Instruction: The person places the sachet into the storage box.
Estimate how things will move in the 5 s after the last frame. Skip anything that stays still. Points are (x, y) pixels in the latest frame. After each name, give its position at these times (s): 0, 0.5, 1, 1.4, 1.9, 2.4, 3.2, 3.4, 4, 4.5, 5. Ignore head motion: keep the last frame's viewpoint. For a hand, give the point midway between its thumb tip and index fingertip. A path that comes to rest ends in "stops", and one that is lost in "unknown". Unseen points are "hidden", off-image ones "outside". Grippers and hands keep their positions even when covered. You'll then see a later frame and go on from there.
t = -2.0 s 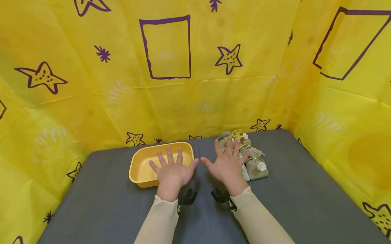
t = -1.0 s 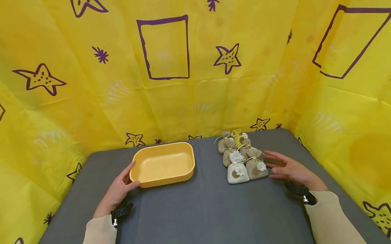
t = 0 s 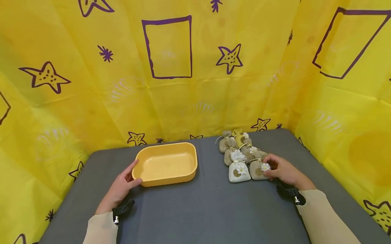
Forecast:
brown burlap sachet with white flower: (259, 168) (264, 165) (264, 136) (242, 130) (201, 142) (177, 156) (167, 160) (160, 160) (154, 162) stops
right hand: (262, 170) (265, 165) (266, 138) (243, 132) (200, 145) (176, 158) (163, 159) (157, 161) (152, 163) (153, 159) (181, 145)

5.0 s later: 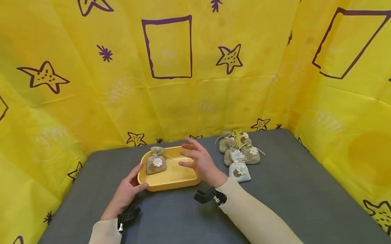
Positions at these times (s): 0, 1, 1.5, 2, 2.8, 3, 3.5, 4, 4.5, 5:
white sachet with white flower: (239, 169) (239, 169) (239, 169) (239, 169) (239, 170) (238, 171) (239, 172) (243, 175) (246, 175) (248, 167)
right hand: (181, 145) (252, 155) (253, 164) (247, 166) (240, 170) (239, 172) (241, 175) (242, 175) (244, 174) (247, 167)

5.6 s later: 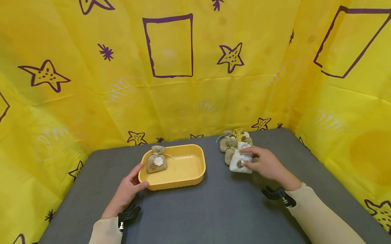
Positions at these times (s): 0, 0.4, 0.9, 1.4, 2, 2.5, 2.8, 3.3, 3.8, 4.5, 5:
white sachet with white flower: (241, 160) (222, 153) (187, 158) (178, 158) (174, 158) stops
right hand: (240, 159) (221, 152) (184, 156) (176, 157) (170, 161) (166, 161) (166, 160) (176, 155) (193, 155) (242, 166) (265, 170)

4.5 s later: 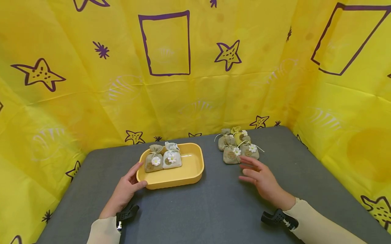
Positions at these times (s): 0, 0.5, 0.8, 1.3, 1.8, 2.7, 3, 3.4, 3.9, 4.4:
brown burlap sachet with white flower: (249, 150) (249, 150) (249, 150) (249, 150) (249, 150) (249, 152) (249, 152) (251, 154) (251, 155) (259, 151)
right hand: (240, 165) (264, 168) (267, 165) (261, 155) (254, 149) (248, 152) (249, 154) (249, 154) (250, 156) (259, 149)

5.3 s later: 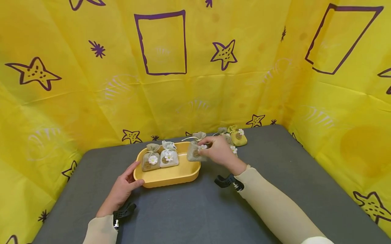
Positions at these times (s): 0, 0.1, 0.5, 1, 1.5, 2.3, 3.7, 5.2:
brown burlap sachet with white flower: (197, 149) (191, 151) (184, 152) stops
right hand: (196, 149) (189, 151) (181, 151) (182, 154) (191, 149) (248, 160) (226, 151) (234, 152)

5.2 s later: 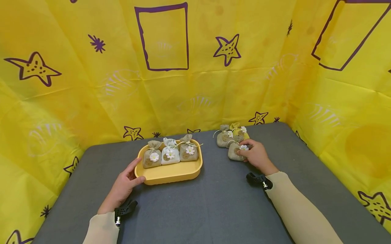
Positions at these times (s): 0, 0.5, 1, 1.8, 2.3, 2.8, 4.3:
brown burlap sachet with white flower: (238, 149) (239, 145) (225, 145) (178, 163) (162, 166) (152, 169) (151, 168)
right hand: (236, 150) (239, 145) (225, 145) (173, 164) (161, 170) (152, 173) (170, 159)

